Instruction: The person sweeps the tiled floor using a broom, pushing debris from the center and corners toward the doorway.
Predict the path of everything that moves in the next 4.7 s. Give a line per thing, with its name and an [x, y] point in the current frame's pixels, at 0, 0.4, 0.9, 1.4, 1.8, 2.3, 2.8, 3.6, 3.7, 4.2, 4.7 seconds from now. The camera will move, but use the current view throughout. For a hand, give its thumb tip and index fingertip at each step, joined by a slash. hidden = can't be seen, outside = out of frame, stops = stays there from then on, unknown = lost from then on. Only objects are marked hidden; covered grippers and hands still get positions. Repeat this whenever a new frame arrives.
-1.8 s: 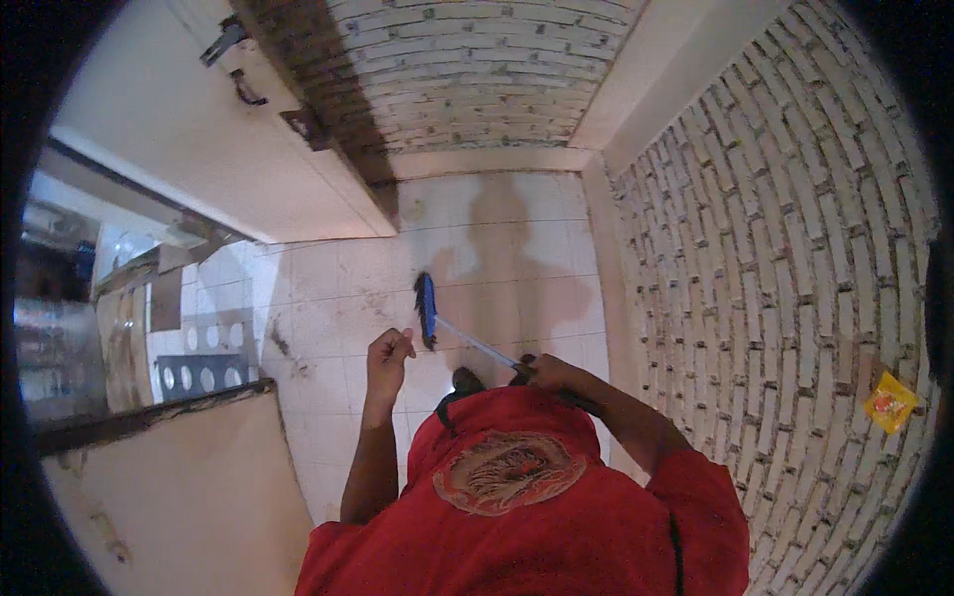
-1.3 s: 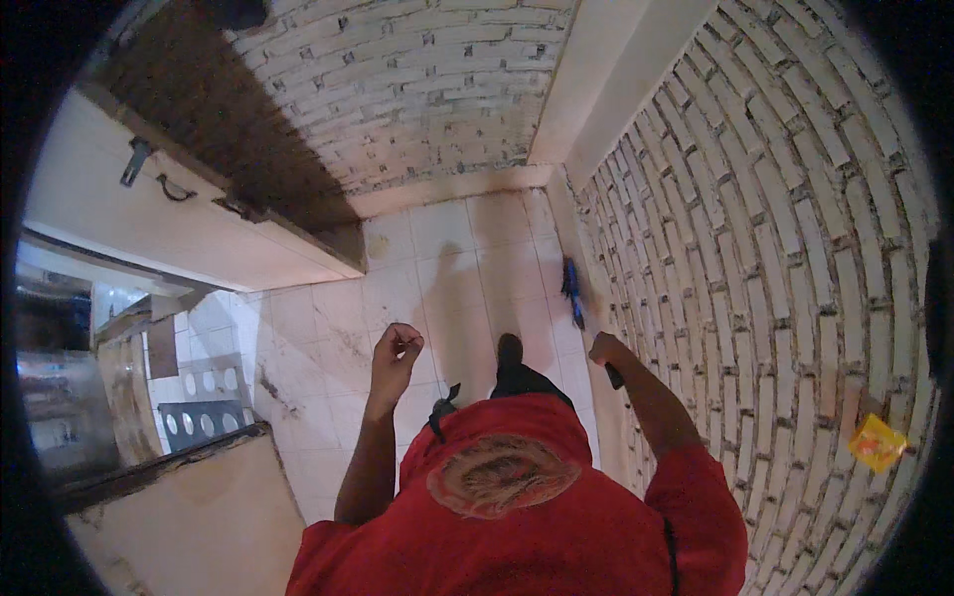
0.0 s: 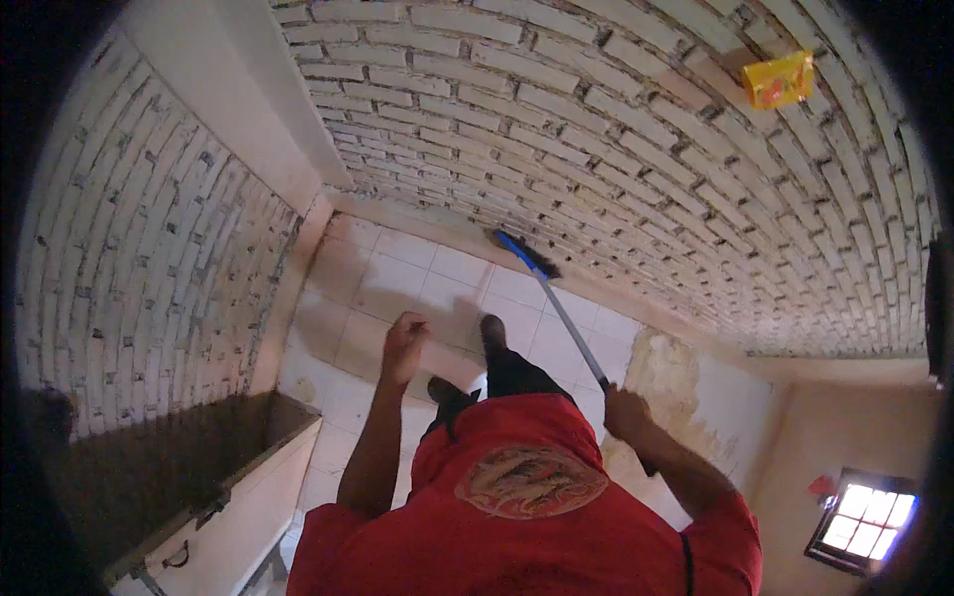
blue broom with long handle: [556, 304] [531, 292] [535, 266] [475, 233] [425, 215] [388, 207] [374, 208] [351, 190] [327, 207] [298, 210] [324, 177]
left hand: [429, 329]/[426, 326] [539, 356]/[546, 334] [565, 315]/[557, 318] [508, 282]/[497, 283] [471, 256]/[460, 263] [455, 248]/[444, 256] [445, 247]/[435, 252] [404, 216]/[399, 218] [390, 226]/[385, 227] [382, 215]/[378, 214] [389, 191]/[383, 190]
right hand: [607, 407]/[614, 392] [561, 378]/[566, 373] [618, 379]/[610, 365] [529, 340]/[541, 326] [462, 312]/[476, 300] [441, 302]/[449, 289] [433, 268]/[441, 267] [391, 221]/[396, 227] [381, 235]/[383, 240] [369, 205]/[373, 213] [389, 146]/[394, 152]

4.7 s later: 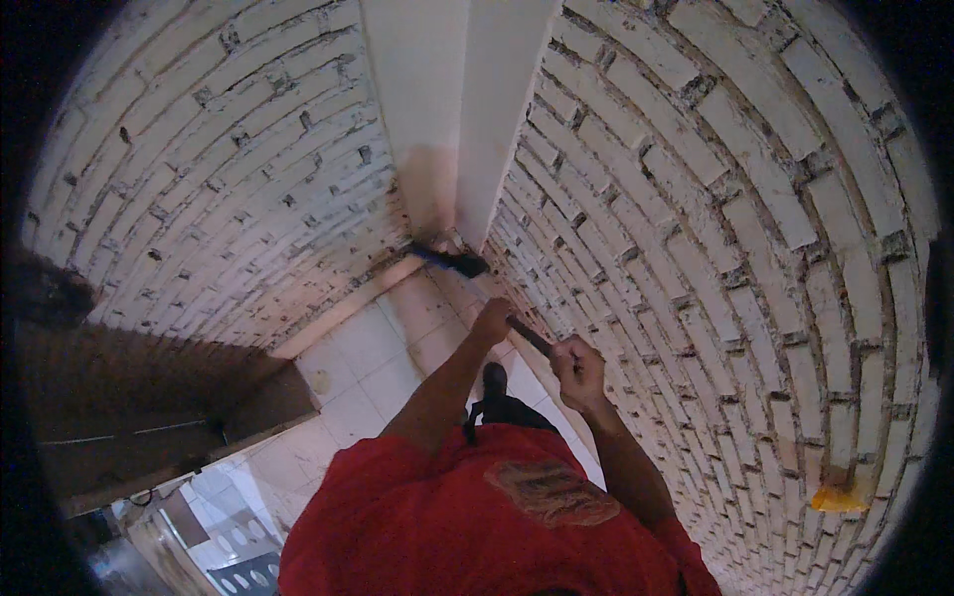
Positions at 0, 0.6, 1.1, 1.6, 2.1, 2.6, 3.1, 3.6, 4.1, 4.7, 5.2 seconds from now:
blue broom with long handle: [473, 288] [485, 302] [477, 261] [480, 253] [468, 284] [467, 268] [462, 257] [476, 236] [482, 243] [493, 254] [499, 278]
left hand: [515, 320]/[511, 315] [556, 324]/[541, 328] [528, 283]/[526, 275] [538, 283]/[535, 271] [533, 295]/[534, 287] [536, 285]/[533, 276] [527, 270]/[525, 260] [547, 259]/[540, 252] [542, 267]/[541, 252] [554, 282]/[550, 273] [565, 314]/[558, 305]
right hand: [559, 355]/[559, 362] [700, 360]/[691, 361] [570, 271]/[567, 277] [573, 283]/[582, 297] [612, 238]/[610, 267] [596, 227]/[596, 255] [592, 224]/[586, 248] [587, 245]/[590, 265] [596, 238]/[599, 264] [614, 278]/[622, 302] [641, 346]/[640, 355]

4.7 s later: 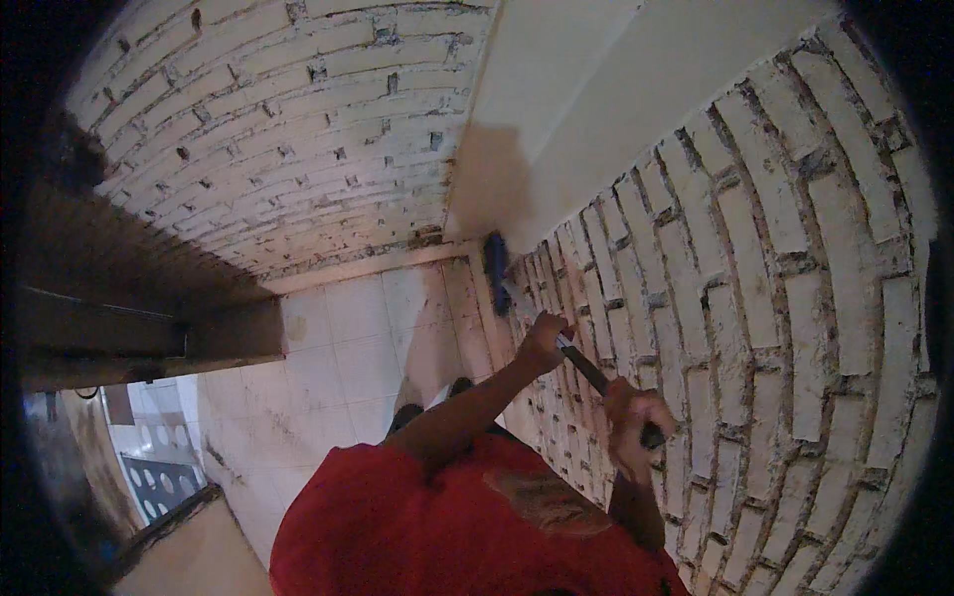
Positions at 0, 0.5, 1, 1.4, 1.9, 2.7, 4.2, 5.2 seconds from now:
blue broom with long handle: [523, 302] [519, 328] [488, 363] [498, 350] [524, 368] [472, 392] [549, 520] [530, 477]
left hand: [565, 345]/[566, 336] [563, 380]/[560, 370] [532, 411]/[536, 403] [522, 392]/[533, 384] [539, 409]/[544, 404] [492, 431]/[503, 423] [521, 556]/[518, 541] [512, 499]/[503, 487]
right hand: [633, 391]/[629, 413] [628, 460]/[622, 465] [594, 493]/[602, 499] [577, 443]/[574, 457] [568, 485]/[567, 491] [539, 538]/[528, 533] outside [473, 568]/[483, 567]

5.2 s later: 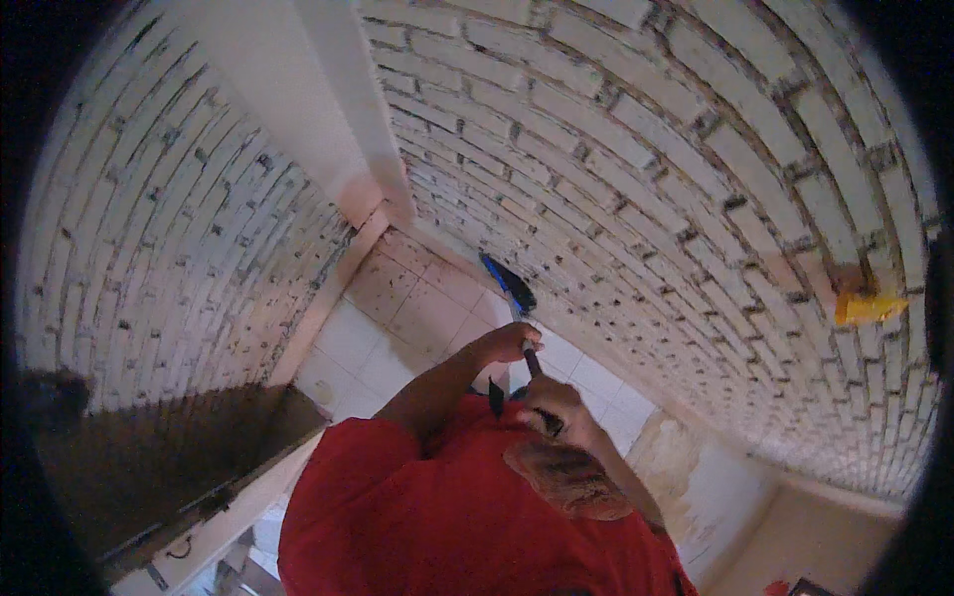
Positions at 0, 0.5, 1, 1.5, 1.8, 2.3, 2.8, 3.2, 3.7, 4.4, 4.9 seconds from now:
blue broom with long handle: [516, 310] [409, 319] [430, 293] [388, 297] [403, 271] [396, 269] [372, 283] [371, 322] [378, 329] [357, 253] [345, 248]
left hand: [542, 351]/[528, 349] [486, 340]/[474, 338] [478, 316]/[468, 317] [456, 299]/[448, 300] [446, 276]/[445, 280] [451, 280]/[441, 277] [438, 291]/[431, 290] [445, 311]/[437, 317] [444, 333]/[439, 333] [413, 255]/[409, 260] [409, 248]/[405, 253]
right hand: [515, 422]/[525, 415] [485, 429]/[494, 417] [429, 370]/[436, 368] [437, 316]/[444, 317] [428, 322]/[437, 322] [412, 317]/[420, 319] [401, 336]/[411, 333] [412, 331]/[428, 336] [401, 351]/[414, 356] [362, 270]/[363, 273] [374, 259]/[377, 262]

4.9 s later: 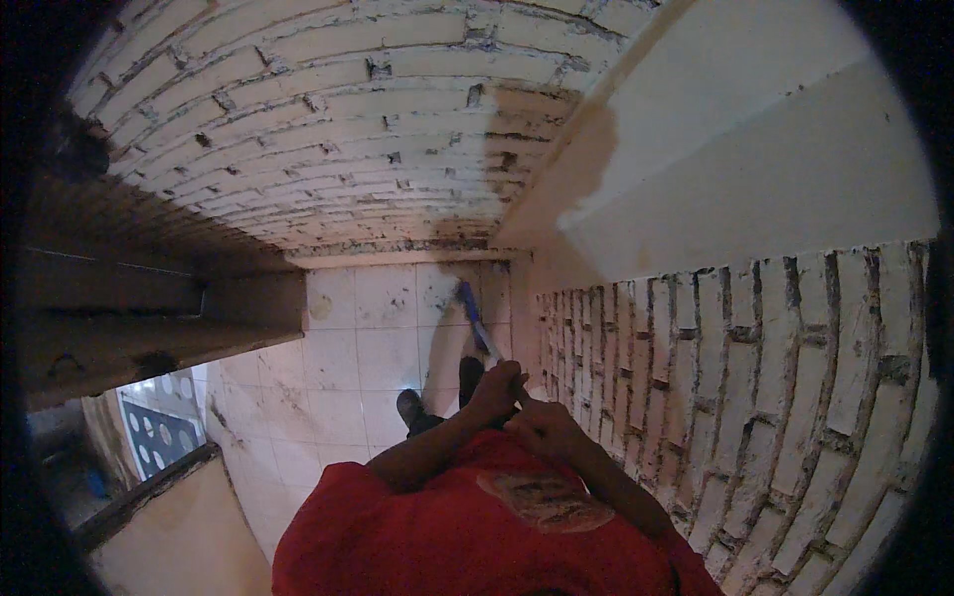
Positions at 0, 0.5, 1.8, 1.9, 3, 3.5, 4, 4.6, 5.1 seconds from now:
blue broom with long handle: [486, 337] [481, 326] [480, 365] [481, 367] [514, 331] [505, 325] [505, 331] [515, 348] [525, 328]
left hand: [523, 380]/[516, 378] [508, 360]/[500, 360] [507, 426]/[511, 405] [499, 422]/[500, 401] [412, 393]/[407, 381] [408, 409]/[405, 398] [395, 418]/[391, 408] [393, 420]/[389, 411] [385, 433]/[382, 425]
right hand: [510, 428]/[507, 424] [485, 409]/[482, 408] [524, 442]/[527, 436] [526, 445]/[530, 439] [557, 390]/[563, 391] [555, 398]/[561, 398] [552, 398]/[553, 395] [559, 419]/[563, 419] [576, 378]/[580, 380]

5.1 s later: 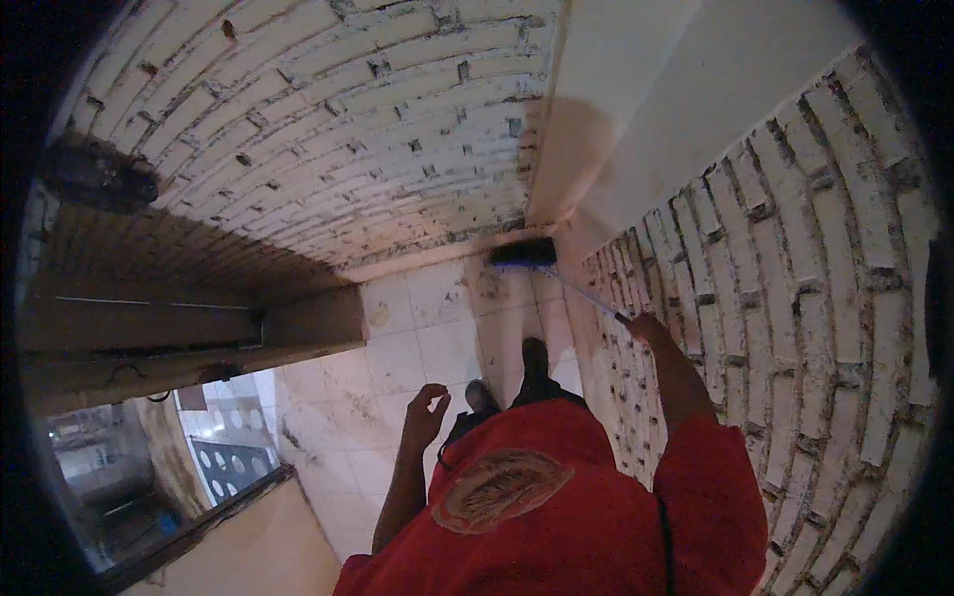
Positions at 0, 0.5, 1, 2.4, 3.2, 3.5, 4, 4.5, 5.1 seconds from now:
blue broom with long handle: [572, 288] [561, 285] [563, 314] [557, 313] [529, 326] [517, 293] [507, 302] [515, 320] [510, 306]
right hand: [630, 327]/[635, 330] [616, 336]/[628, 343] [608, 384]/[609, 393] [592, 364]/[598, 368] [607, 410]/[601, 390] [602, 366]/[593, 346] [597, 384]/[584, 357] [600, 399]/[587, 374] [598, 378]/[590, 356]

